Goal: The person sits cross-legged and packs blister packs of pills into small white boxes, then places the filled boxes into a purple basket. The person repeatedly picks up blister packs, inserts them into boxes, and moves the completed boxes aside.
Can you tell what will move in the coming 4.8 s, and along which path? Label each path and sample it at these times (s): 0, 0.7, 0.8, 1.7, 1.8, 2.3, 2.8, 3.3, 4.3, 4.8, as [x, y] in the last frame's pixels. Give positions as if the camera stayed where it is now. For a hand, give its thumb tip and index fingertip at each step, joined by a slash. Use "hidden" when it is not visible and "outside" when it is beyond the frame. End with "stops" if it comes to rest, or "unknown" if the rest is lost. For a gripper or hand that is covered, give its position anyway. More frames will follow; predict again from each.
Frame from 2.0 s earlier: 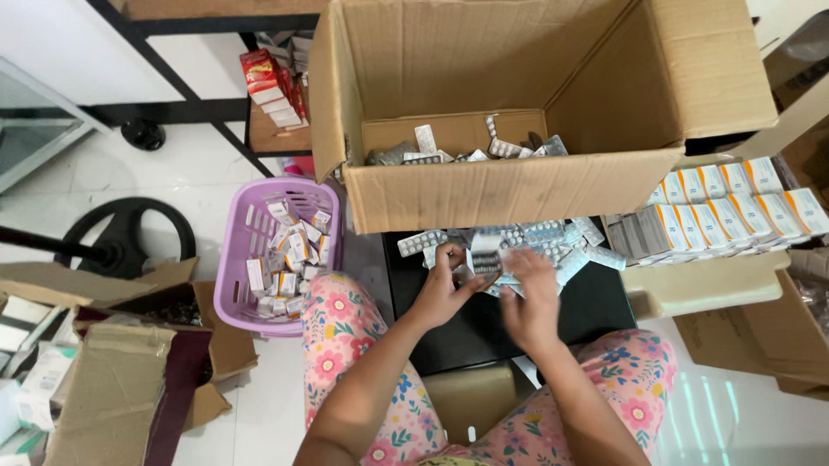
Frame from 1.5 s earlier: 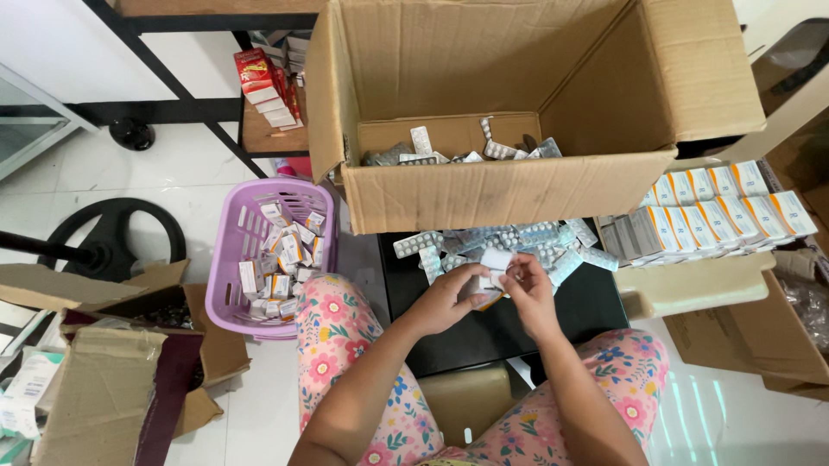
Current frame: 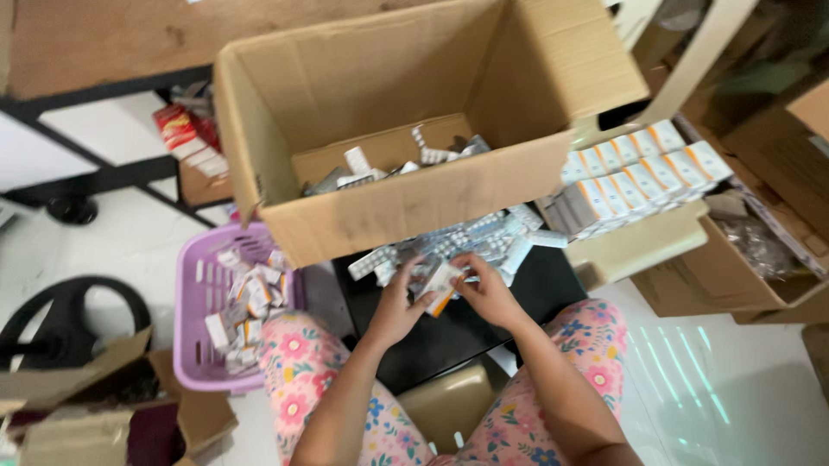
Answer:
white and orange medicine box: [439, 285] [565, 211] [583, 203] [669, 137] [673, 144] [658, 129] stops
large open cardboard box: [399, 136] [399, 136] [399, 136] [399, 136] [399, 136] [399, 136] [402, 116] [422, 160] [451, 203] [450, 209]
loose bunch of silver blister packs: hidden hidden hidden hidden hidden hidden hidden hidden [422, 193] [386, 206]
left hand: [434, 294]/[421, 258] [581, 239]/[586, 196] [605, 228]/[608, 190] [672, 157]/[680, 131] [672, 155]/[685, 137] [708, 172]/[742, 128] [466, 179]/[432, 152] [460, 266]/[446, 245] [459, 304]/[462, 289] [461, 306]/[457, 296]
right hand: [453, 280]/[454, 264] [573, 225]/[585, 206] [591, 222]/[609, 202] [634, 235]/[653, 229] [632, 237]/[648, 231] [618, 235]/[633, 230] [596, 222]/[608, 212] [500, 243]/[500, 228] [429, 227]/[427, 162] [397, 251]/[359, 194]

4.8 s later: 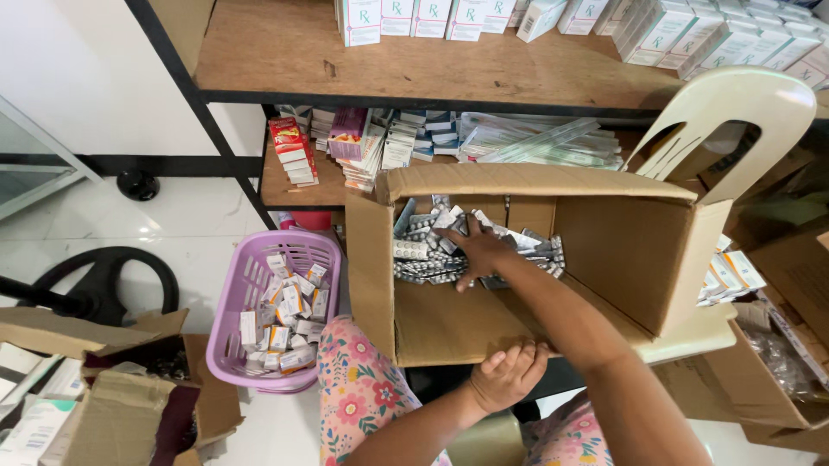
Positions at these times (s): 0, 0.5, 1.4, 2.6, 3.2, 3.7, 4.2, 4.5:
large open cardboard box: [528, 264] [528, 260] [513, 234] [500, 218] [503, 168] [498, 194] stops
loose bunch of silver blister packs: [464, 249] [455, 238] [552, 210] [596, 199] [662, 294] [500, 315] [506, 316] [509, 312]
left hand: [543, 354]/[541, 343] [540, 356]/[542, 343] [532, 330]/[541, 312] [535, 305]/[535, 291] [535, 227]/[529, 207] [460, 297]/[429, 280] [493, 306]/[468, 291] [491, 306]/[464, 290]
right hand: [466, 292]/[440, 233] [457, 284]/[435, 252] [553, 214]/[567, 184] [597, 199]/[619, 171] [668, 301]/[653, 276] [522, 295]/[539, 295] [497, 301]/[537, 291] [503, 297]/[544, 295]

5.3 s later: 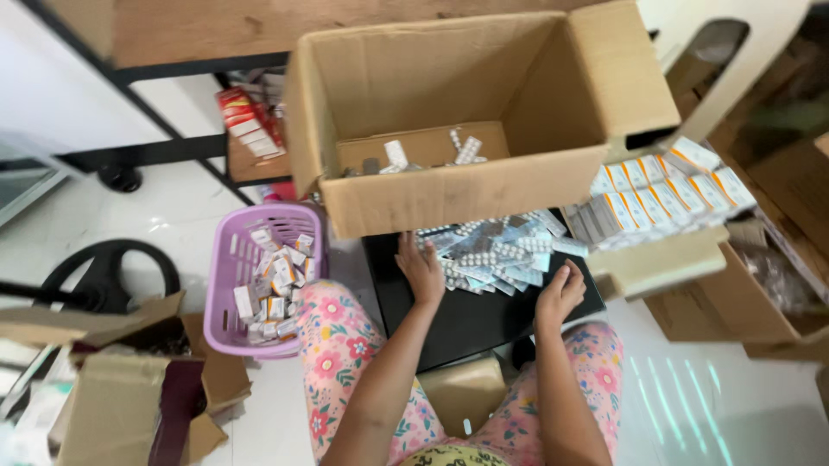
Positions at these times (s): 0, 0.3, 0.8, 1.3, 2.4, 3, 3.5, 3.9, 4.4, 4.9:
white and orange medicine box: hidden hidden hidden hidden hidden [280, 259] [266, 280] [218, 286] [284, 299] [407, 304]
left hand: [432, 244]/[413, 230] [443, 267]/[438, 248] [173, 354]/[162, 351] [273, 278]/[265, 281] [312, 267]/[312, 262] [304, 264]/[293, 260] [244, 287]/[256, 276] [215, 297]/[224, 280] [248, 295]/[259, 270] [376, 282]/[390, 267]
right hand: [564, 269]/[569, 262] [450, 269]/[455, 262] [222, 271]/[219, 262] [230, 256]/[227, 243] [240, 297]/[234, 286] [243, 285]/[239, 275] [228, 278]/[224, 271] [226, 286]/[212, 266] [301, 326]/[293, 321] [418, 345]/[422, 331]

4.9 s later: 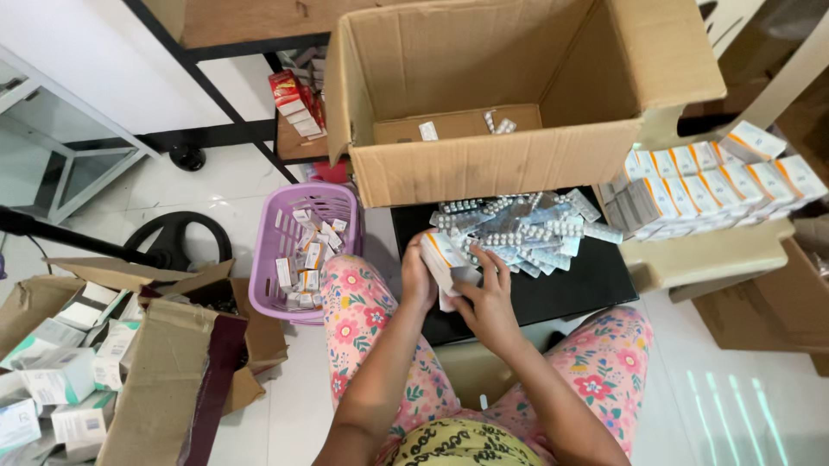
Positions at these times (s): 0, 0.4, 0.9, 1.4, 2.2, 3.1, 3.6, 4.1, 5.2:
white and orange medicine box: [446, 263] [449, 262] [456, 274] [459, 274] [444, 274] [435, 268] [415, 255] stops
left hand: [418, 244]/[433, 231] [421, 250]/[434, 235] [433, 260]/[444, 248] [462, 278]/[458, 255] [454, 275]/[447, 259] [465, 272]/[440, 240] [488, 223]/[479, 209] [494, 236]/[493, 235] [507, 239]/[503, 229]
right hand: [453, 299]/[457, 285] [471, 270]/[485, 269] [476, 278]/[485, 272] [474, 276]/[477, 270] [460, 290]/[461, 293] [542, 249]/[543, 247] [515, 237]/[515, 225] [511, 245]/[512, 242] [516, 239]/[518, 239]

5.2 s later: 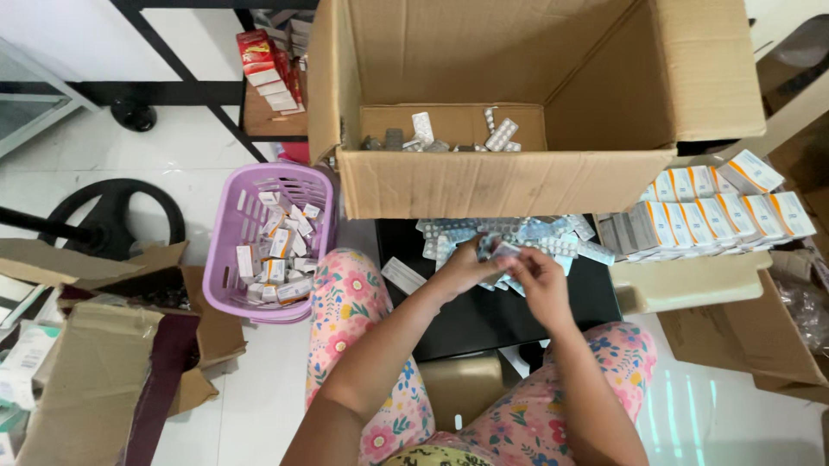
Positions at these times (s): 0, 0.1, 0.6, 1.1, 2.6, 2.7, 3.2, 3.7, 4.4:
stack of silver-blue blister packs: [492, 249] [498, 253] [452, 241] [496, 258] [446, 242] [446, 242] [453, 236] [462, 245] [471, 249]
left hand: [505, 257]/[500, 244] [508, 261]/[510, 255] [458, 224]/[459, 225] [507, 265]/[509, 270] [460, 226]/[460, 228] [461, 226]/[460, 228] [474, 229]/[472, 232] [475, 236]/[477, 233] [485, 242]/[483, 239]
right hand: [514, 258]/[515, 257] [519, 261]/[518, 251] [513, 258]/[505, 244] [519, 254]/[517, 250] [519, 268]/[515, 255] [520, 267]/[512, 249] [511, 264]/[514, 259] [566, 251]/[572, 242] [572, 267]/[583, 267]

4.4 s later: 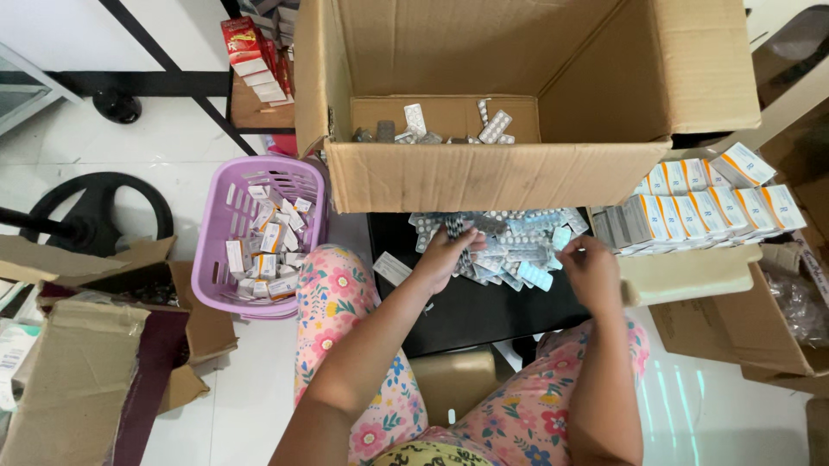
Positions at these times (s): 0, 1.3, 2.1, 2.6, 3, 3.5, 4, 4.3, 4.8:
stack of silver-blue blister packs: [459, 239] [471, 252] [477, 267] [474, 267] [438, 236] [444, 242] [445, 243] [471, 258] [443, 242]
left hand: [472, 232]/[471, 229] [479, 250]/[490, 242] [490, 262]/[495, 252] [486, 268]/[490, 257] [447, 230]/[445, 220] [456, 237]/[458, 228] [457, 241]/[460, 229] [479, 259]/[489, 247] [455, 240]/[461, 223]
right hand: [560, 255]/[570, 254] [495, 250]/[499, 247] [460, 293]/[477, 235] [473, 306]/[490, 228] [528, 231]/[528, 220] [535, 221]/[536, 215] [536, 222]/[539, 219] [504, 249]/[501, 247] [504, 238]/[499, 218]

